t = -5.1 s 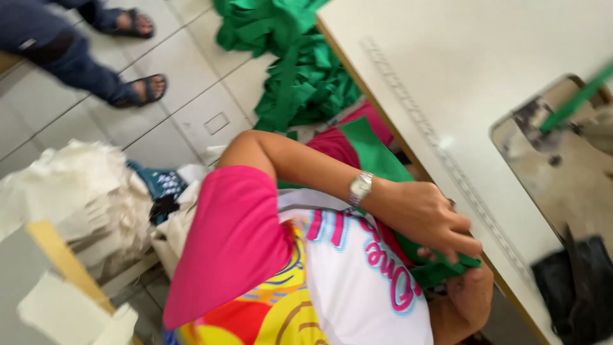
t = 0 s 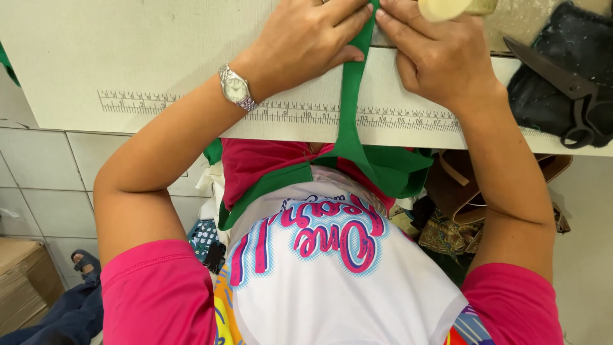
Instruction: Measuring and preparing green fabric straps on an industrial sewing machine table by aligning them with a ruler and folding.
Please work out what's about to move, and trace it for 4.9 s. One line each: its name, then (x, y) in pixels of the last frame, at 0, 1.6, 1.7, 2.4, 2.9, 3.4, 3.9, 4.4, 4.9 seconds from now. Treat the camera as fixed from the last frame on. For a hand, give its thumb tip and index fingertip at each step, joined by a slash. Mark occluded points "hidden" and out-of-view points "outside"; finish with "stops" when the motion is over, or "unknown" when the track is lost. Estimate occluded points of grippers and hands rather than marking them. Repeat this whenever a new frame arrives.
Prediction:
green fabric strap: (351, 105) (370, 100) (370, 99) (375, 95) (380, 105) (365, 123) (354, 130) (347, 126) (353, 119)
left hand: (357, 59)/(367, 10) (381, 45)/outside (382, 44)/outside unknown
right hand: (407, 34)/(378, 14) (408, 29)/outside (407, 27)/outside (411, 32)/outside (429, 50)/(413, 30) (391, 97)/(390, 84) (369, 124)/(351, 111) (360, 131)/(353, 128) (373, 122)/(365, 122)

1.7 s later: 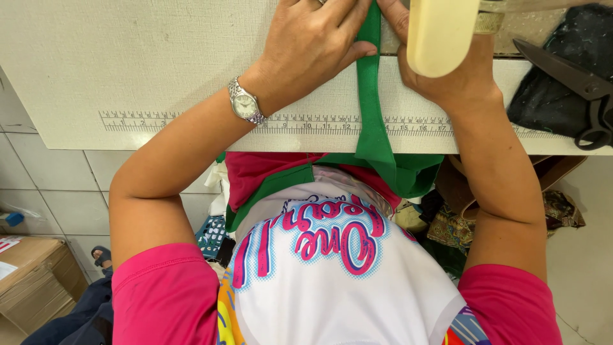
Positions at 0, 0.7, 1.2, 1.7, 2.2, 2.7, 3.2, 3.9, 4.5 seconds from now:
green fabric strap: (370, 105) (375, 102) (379, 116) (364, 135) (353, 141) (346, 137) (352, 129) (370, 108) (370, 103)
right hand: (408, 27)/outside (412, 34)/outside (430, 56)/(413, 37) (391, 105)/(388, 95) (368, 135)/(349, 120) (360, 142)/(352, 137) (373, 131)/(365, 131) (388, 65)/(383, 60) (392, 88)/(390, 77)

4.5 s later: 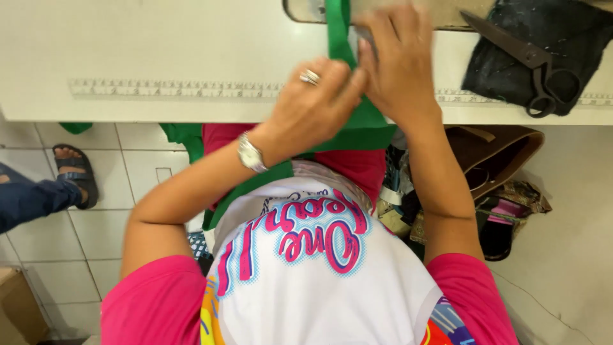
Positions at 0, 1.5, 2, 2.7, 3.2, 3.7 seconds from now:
green fabric strap: (345, 62) (304, 136) (306, 137) (305, 135) (299, 132) (316, 134)
black scissors: (532, 58) (503, 68) (378, 89) (525, 120) stops
left hand: (354, 87)/(358, 66) (304, 153)/(294, 138) (306, 153)/(298, 136) (306, 153)/(312, 151) (300, 152)/(303, 147) (304, 156)/(304, 151)
right hand: (364, 48)/(361, 38) (512, 63)/(505, 41) (362, 85)/(400, 88) (321, 109)/(342, 72) (325, 125)/(327, 115) (319, 130)/(320, 131)

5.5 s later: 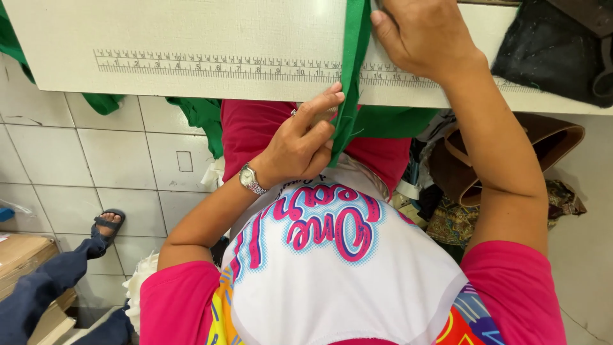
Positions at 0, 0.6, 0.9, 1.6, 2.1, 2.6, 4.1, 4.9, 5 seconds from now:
green fabric strap: (351, 86) (343, 96) (344, 94) (350, 89) (347, 90) (347, 62) (328, 67) (334, 105) (337, 100)
left hand: (323, 133)/(324, 141) (318, 132)/(321, 137) (320, 132)/(326, 131) (334, 142)/(337, 127) (336, 18)/(360, 12) (352, 8)/outside (322, 104)/(337, 61) (321, 144)/(323, 121) (317, 141)/(323, 125)
right hand: (375, 16)/(388, 15) (354, 105)/(343, 81) (350, 103)/(347, 85) (352, 108)/(355, 100) (357, 111)/(352, 100) (351, 101)/(360, 92) unknown

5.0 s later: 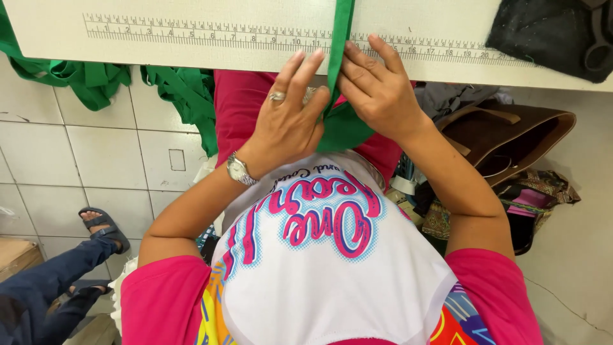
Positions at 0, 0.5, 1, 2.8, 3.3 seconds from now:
green fabric strap: (336, 67) (341, 62) (341, 51) (324, 23) (322, 95)
left hand: (315, 111)/(322, 94) (319, 108)/(330, 83) outside (327, 56)/(332, 19) (319, 153)/(334, 130)
right hand: (338, 75)/(331, 70) (341, 74)/(347, 82) (346, 67)/(348, 78) unknown

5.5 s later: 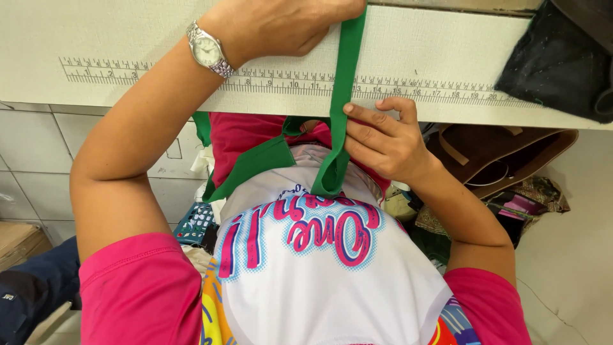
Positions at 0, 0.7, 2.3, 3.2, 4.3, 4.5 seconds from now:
green fabric strap: (341, 96) (349, 55) (324, 120) (335, 131) (347, 101) (348, 82)
left hand: (333, 2)/(344, 5) outside (312, 192)/(325, 171) (311, 164)/(321, 158) (344, 3)/outside outside
right hand: (342, 129)/(344, 141) (352, 80)/(353, 92) (372, 11)/(383, 8) (335, 141)/(334, 137) (351, 129)/(355, 137) (353, 107)/(356, 117)

